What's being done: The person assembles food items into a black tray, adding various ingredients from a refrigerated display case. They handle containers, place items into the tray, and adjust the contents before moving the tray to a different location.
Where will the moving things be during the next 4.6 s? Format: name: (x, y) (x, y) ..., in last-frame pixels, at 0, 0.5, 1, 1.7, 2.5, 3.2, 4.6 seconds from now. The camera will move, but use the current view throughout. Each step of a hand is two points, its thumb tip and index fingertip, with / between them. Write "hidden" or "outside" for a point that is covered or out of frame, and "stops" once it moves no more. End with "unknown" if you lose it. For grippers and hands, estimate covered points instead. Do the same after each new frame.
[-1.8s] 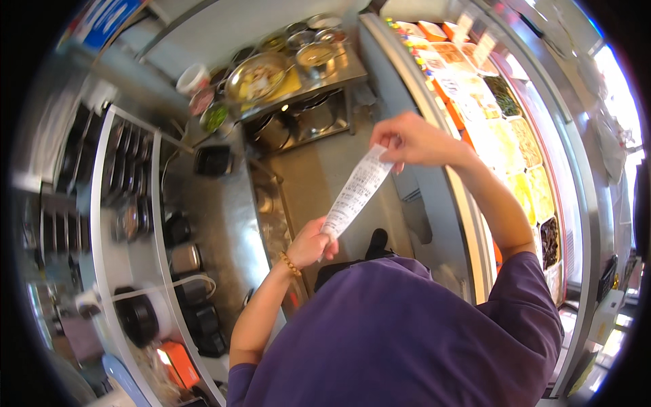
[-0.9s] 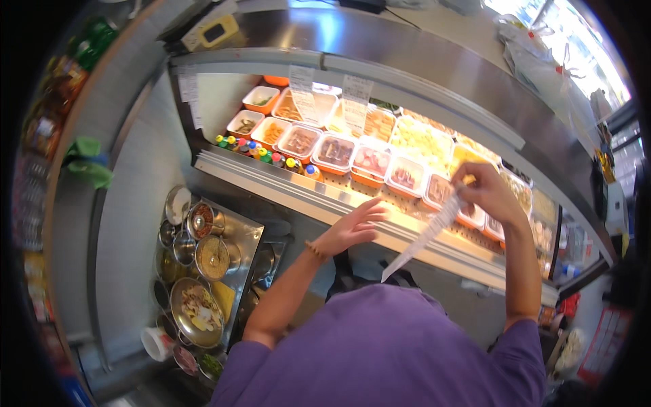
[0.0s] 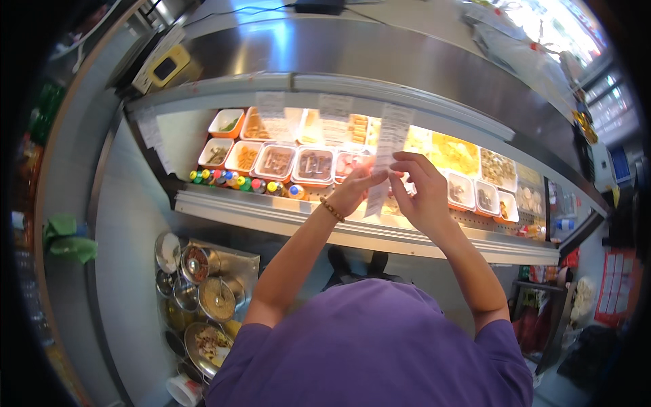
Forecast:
paper order receipt: (273, 114) (275, 122) (257, 146) (234, 144) (231, 121) stops
paper order receipt: (334, 117) (334, 117) (337, 132) (321, 143) (297, 159) (311, 189) (303, 209)
left hand: (385, 168)/(396, 165) (281, 138)/(289, 130) (255, 158)/(272, 142) (241, 144)/(254, 141) (219, 169)/(231, 164) (311, 227)/(334, 211) (307, 205)/(325, 193)
right hand: (392, 177)/(395, 168) (329, 135)/(347, 120) (335, 135)/(327, 130) (265, 135)/(269, 132) (305, 151)/(288, 153) (311, 158)/(301, 157) (313, 159)/(314, 161)

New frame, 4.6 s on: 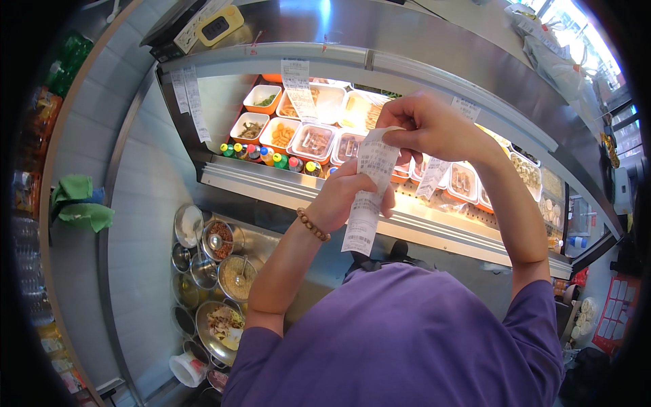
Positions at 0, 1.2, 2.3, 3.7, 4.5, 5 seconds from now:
paper order receipt: (370, 188) (338, 111) hidden hidden hidden hidden
left hand: (374, 185)/(392, 175) (341, 108)/(353, 113) outside outside unknown
right hand: (390, 138)/(390, 141) (354, 117)/(355, 105) unknown

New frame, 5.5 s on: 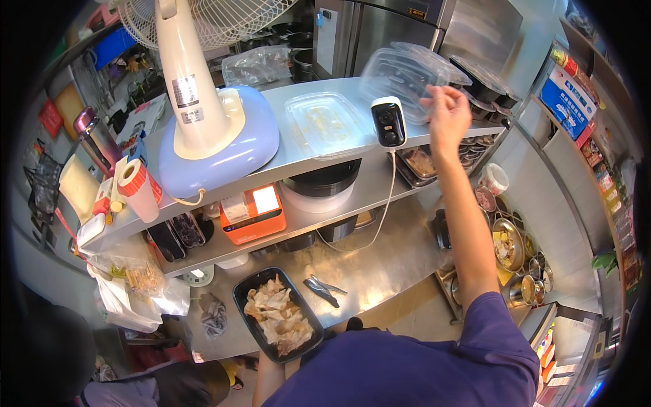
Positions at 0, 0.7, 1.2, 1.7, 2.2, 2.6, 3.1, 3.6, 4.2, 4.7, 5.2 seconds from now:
clear plastic lid: (404, 81) (385, 64) (393, 69) (388, 85) (501, 155) (387, 184) (368, 185) (368, 185) hidden hidden hidden
white printed paper slip: (235, 209) (235, 209) (235, 209) (235, 209) (235, 209) (235, 209) (235, 209) (275, 246) (304, 182) hidden hidden
right hand: (436, 88)/(441, 90) (410, 83)/(416, 84) (425, 93)/(429, 89) (411, 103)/(409, 111) (490, 210)/(485, 204) (402, 211)/(400, 211) (252, 216)/(261, 201) (299, 255)/(279, 244) (334, 145)/(344, 132) (421, 343)/(415, 324) outside/(502, 406)

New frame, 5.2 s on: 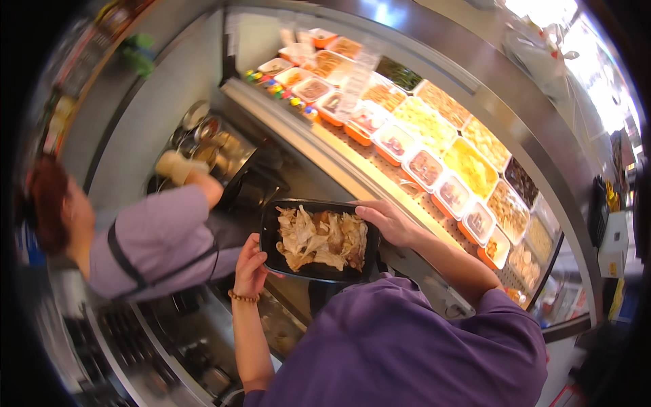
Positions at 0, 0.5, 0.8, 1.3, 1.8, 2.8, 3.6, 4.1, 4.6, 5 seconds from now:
black food tray: (319, 240) (314, 19) outside outside outside outside outside outside outside (216, 72)
left hand: (262, 252)/(265, 241) (253, 30)/(266, 22) outside/(325, 0) (407, 157)/(407, 146) (416, 160)/(416, 153) (424, 157)/(424, 157) (437, 179)/(440, 176) (368, 31)/(363, 18) outside (188, 98)/(185, 88)
right hand: (357, 209)/(342, 208) (400, 177)/(402, 182) (409, 173)/(413, 173) (439, 161)/(434, 158) (432, 162)/(428, 159) (438, 148)/(440, 140) (389, 160)/(403, 141) (421, 152)/(427, 145) (380, 166)/(382, 156) (280, 96)/(282, 95)

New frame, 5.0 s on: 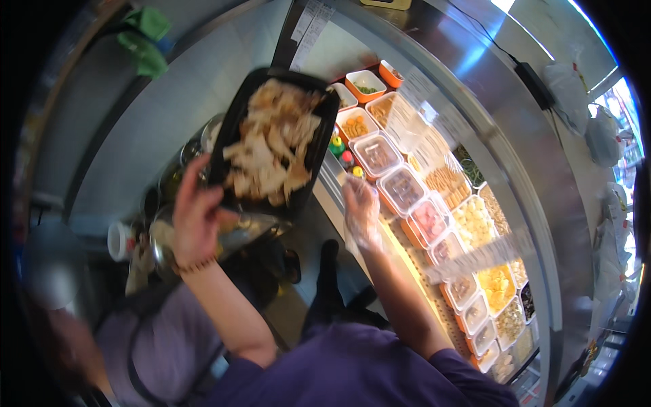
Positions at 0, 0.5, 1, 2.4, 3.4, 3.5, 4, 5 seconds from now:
black food tray: (273, 142) (293, 152) (293, 160) (290, 157) (309, 157) (309, 157) (311, 161) (318, 183)
handful of orange food balls: (354, 126) (354, 126) (356, 140) (297, 156) (304, 152) (304, 152) (315, 158) (321, 174)
handful of pale food rolls: hidden hidden hidden (353, 145) (306, 139) (313, 147) (318, 146) (333, 163)
left hand: (218, 187)/(213, 151) (266, 186)/(259, 169) (265, 190)/(260, 173) (266, 188)/(262, 171) (280, 186)/(278, 168) (280, 187)/(278, 168) (285, 193)/(279, 173) (297, 219)/(289, 198)
right hand: (350, 186)/(351, 180) (358, 134)/(361, 133) (348, 149)/(349, 146) (355, 141)/(355, 142) (315, 136)/(313, 129) (322, 133)/(320, 128) (353, 149)/(357, 150) (331, 190)/(331, 178)

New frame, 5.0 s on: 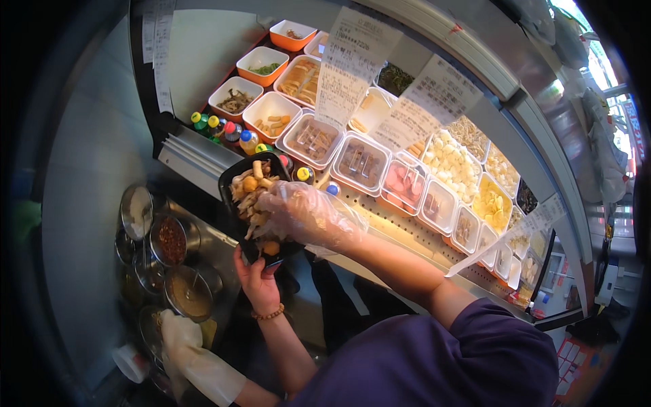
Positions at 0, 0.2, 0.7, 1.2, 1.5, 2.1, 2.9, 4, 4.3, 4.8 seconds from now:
black food tray: (259, 209) (270, 217) (294, 225) (296, 222) (294, 225) (291, 223) (290, 222) (292, 217) (296, 215) (287, 211)
handful of orange food balls: (256, 201) (269, 214) (294, 221) (297, 220) (295, 221) (295, 221) (295, 221) (296, 217) (299, 216) (291, 214)
handful of pale food rolls: (262, 179) (273, 197) (298, 213) (300, 212) (299, 213) (297, 213) (295, 212) (296, 207) (300, 206) (289, 204)
left hand: (259, 261)/(240, 241) (264, 264)/(248, 246) (278, 269)/(267, 248) (278, 267)/(267, 245) (277, 267)/(267, 246) (275, 266)/(264, 244) (274, 264)/(263, 243) (275, 259)/(265, 238) (273, 257)/(261, 236) (270, 255)/(259, 232)
right hand: (276, 216)/(268, 203) (286, 225)/(281, 211) (313, 227)/(306, 215) (315, 231)/(310, 215) (314, 235)/(307, 220) (316, 233)/(309, 218) (321, 228)/(317, 211) (327, 223)/(322, 206) (351, 229)/(351, 212) (441, 232)/(446, 219)

